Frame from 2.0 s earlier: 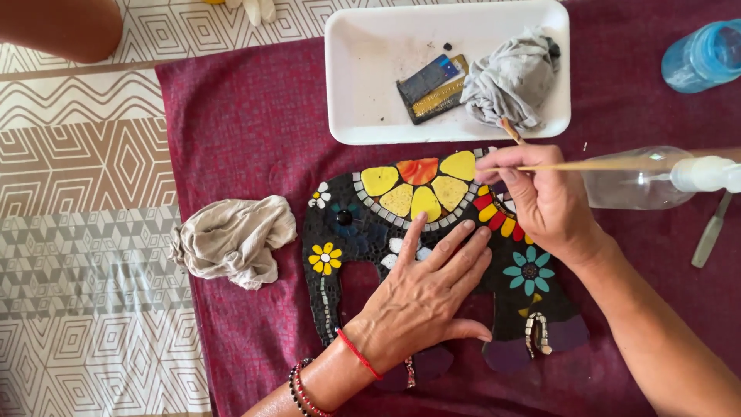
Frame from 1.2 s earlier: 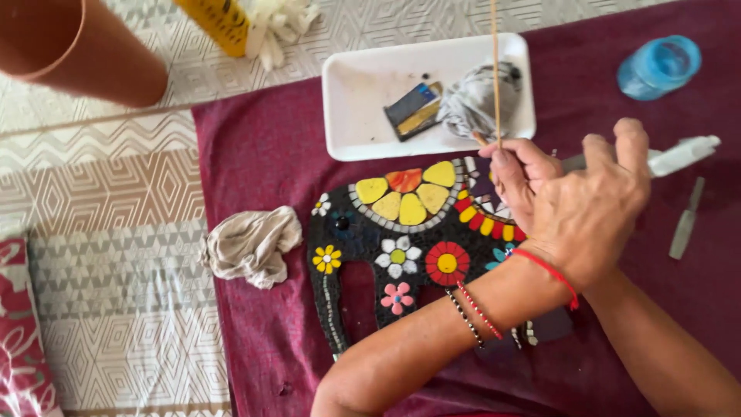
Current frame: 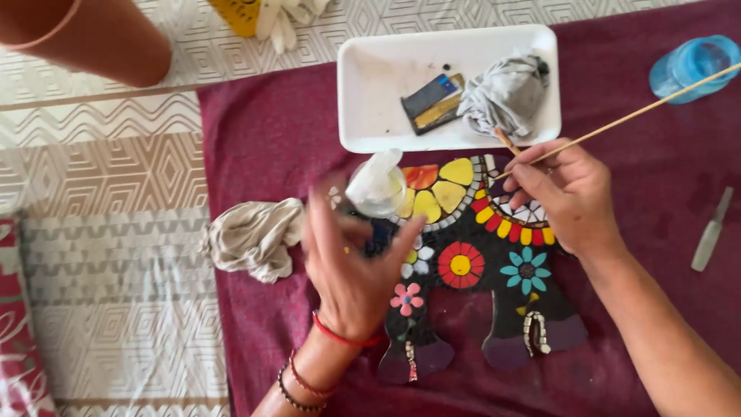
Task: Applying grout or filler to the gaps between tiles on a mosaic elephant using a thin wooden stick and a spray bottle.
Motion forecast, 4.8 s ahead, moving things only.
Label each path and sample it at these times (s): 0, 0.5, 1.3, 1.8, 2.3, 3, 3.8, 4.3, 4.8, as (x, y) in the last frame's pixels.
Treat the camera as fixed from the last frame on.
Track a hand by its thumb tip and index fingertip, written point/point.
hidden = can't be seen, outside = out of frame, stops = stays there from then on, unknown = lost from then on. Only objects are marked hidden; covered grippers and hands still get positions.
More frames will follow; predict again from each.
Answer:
long thin wooden skewer: (619, 120) (615, 116) (605, 139) (606, 137) (610, 139) (606, 135) (595, 197) (586, 239) (589, 238)
left hand: (422, 217)/(319, 186) (489, 310)/(481, 248) (488, 303)/(478, 250) (489, 302)/(478, 248) (489, 302)/(479, 247) (488, 302)/(479, 245) (488, 302)/(478, 249) (489, 309)/(476, 255) (490, 308)/(476, 256)
right hand: (516, 167)/(521, 164) (526, 170)/(551, 157) (520, 174)/(550, 165) (522, 173)/(551, 166) (528, 172)/(554, 165) (521, 178)/(546, 170) (503, 194)/(530, 192) (505, 217)/(522, 221) (505, 220)/(523, 227)

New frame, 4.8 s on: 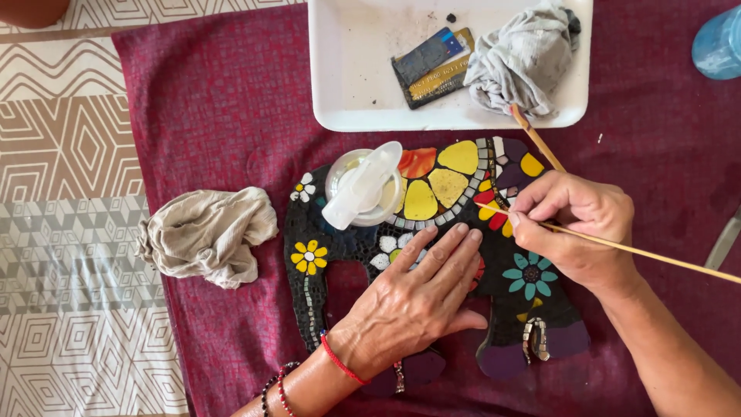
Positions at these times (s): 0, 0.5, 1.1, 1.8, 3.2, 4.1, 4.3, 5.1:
long thin wooden skewer: (611, 243) (613, 239) (616, 231) (617, 235) (629, 275) (628, 280) (619, 286) (624, 277)
right hand: (510, 216)/(532, 226) (511, 214)/(534, 224) (520, 214)/(541, 221) (514, 213)/(535, 223) (521, 191)/(542, 209) (518, 197)/(542, 213) (515, 191)/(536, 211) (516, 192)/(542, 209)

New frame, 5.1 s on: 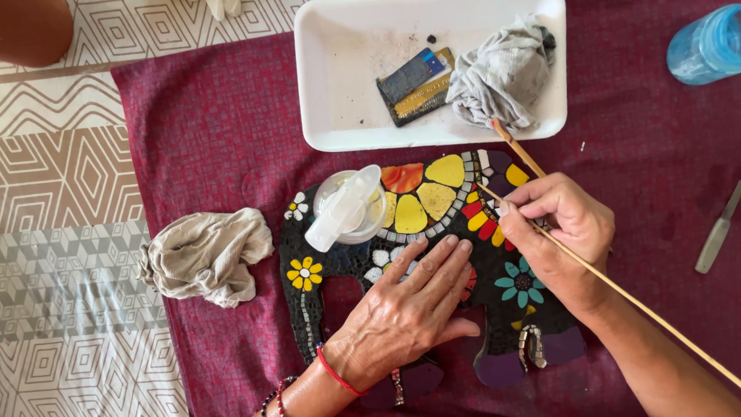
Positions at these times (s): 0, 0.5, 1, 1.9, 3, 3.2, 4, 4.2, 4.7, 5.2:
long thin wooden skewer: (609, 283) (612, 289) (613, 290) (613, 275) (610, 260) (610, 259) (612, 284) (611, 276) (611, 252) (615, 285)
right hand: (502, 202)/(527, 218) (503, 202)/(525, 219) (502, 205)/(526, 221) (505, 211)/(526, 222) (505, 203)/(527, 216) (507, 207)/(529, 222) (509, 204)/(530, 221) (507, 215)/(535, 232) (515, 210)/(539, 225) (515, 225)/(547, 246)

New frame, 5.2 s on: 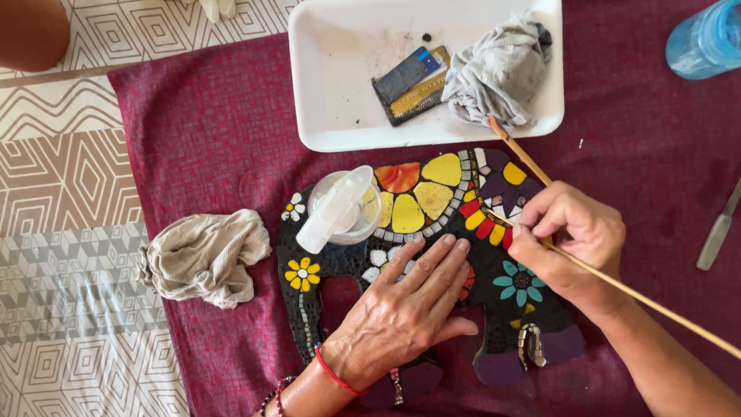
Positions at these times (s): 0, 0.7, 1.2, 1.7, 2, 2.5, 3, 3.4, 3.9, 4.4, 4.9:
long thin wooden skewer: (614, 283) (613, 280) (612, 271) (613, 263) (612, 265) (612, 269) (614, 263) (618, 253) (613, 273) (613, 245) (622, 248)
right hand: (513, 223)/(545, 244) (508, 220)/(539, 240) (513, 216)/(542, 237) (515, 216)/(543, 235) (514, 214)/(538, 234) (513, 214)/(539, 234) (512, 218)/(541, 237) (518, 214)/(545, 230) (501, 169)/(521, 192) (503, 171)/(524, 193) (518, 187)/(538, 205)

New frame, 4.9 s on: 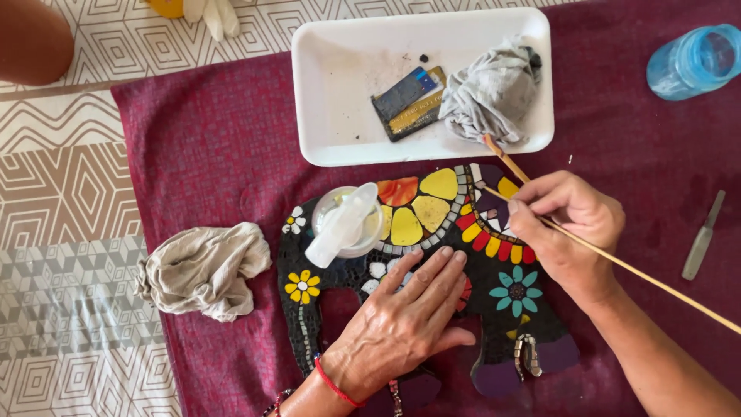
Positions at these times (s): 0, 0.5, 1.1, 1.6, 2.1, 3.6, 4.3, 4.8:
long thin wooden skewer: (611, 258) (613, 242) (615, 255) (614, 255) (615, 268) (557, 185) (677, 215) (633, 173)
thicker wooden stick with reddish tip: (523, 177) (523, 177) (523, 177) (523, 177) (523, 177) (534, 192) (582, 181) (582, 181)
left hand: (480, 335)/(464, 277) (481, 336)/(464, 276) (481, 336)/(465, 277) (483, 335)/(465, 276) (481, 335)/(465, 277) (481, 334)/(464, 275) (504, 342)/(479, 276) (513, 319)/(497, 228)
right hand: (511, 200)/(530, 218) (508, 194)/(523, 211) (507, 203)/(525, 216) (505, 198)/(523, 213) (508, 204)/(529, 221) (543, 198)/(596, 235) (619, 207)/(587, 236) (517, 169)/(495, 167)

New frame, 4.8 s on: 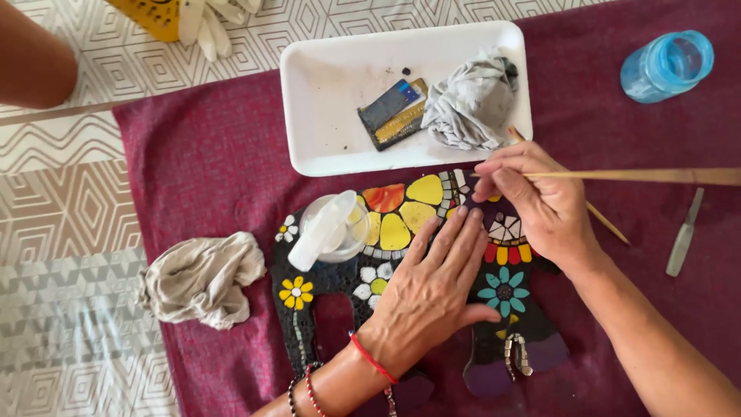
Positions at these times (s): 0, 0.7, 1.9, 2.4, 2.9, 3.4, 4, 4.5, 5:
long thin wooden skewer: (608, 175) (584, 132) (584, 145) (591, 154) (614, 220) (603, 285) (600, 281) (598, 283) (602, 294)
left hand: (502, 319)/(484, 230) (507, 336)/(486, 232) (508, 337)/(486, 233) (507, 335)/(487, 236) (499, 329)/(503, 255) stops
right hand: (500, 173)/(479, 172) (484, 175)/(496, 174) (482, 180)/(493, 181) (483, 176)/(493, 175) (509, 205)/(522, 209) (497, 221)/(510, 232) (485, 226)/(508, 236) (495, 218)/(509, 232) (493, 226)/(510, 241)

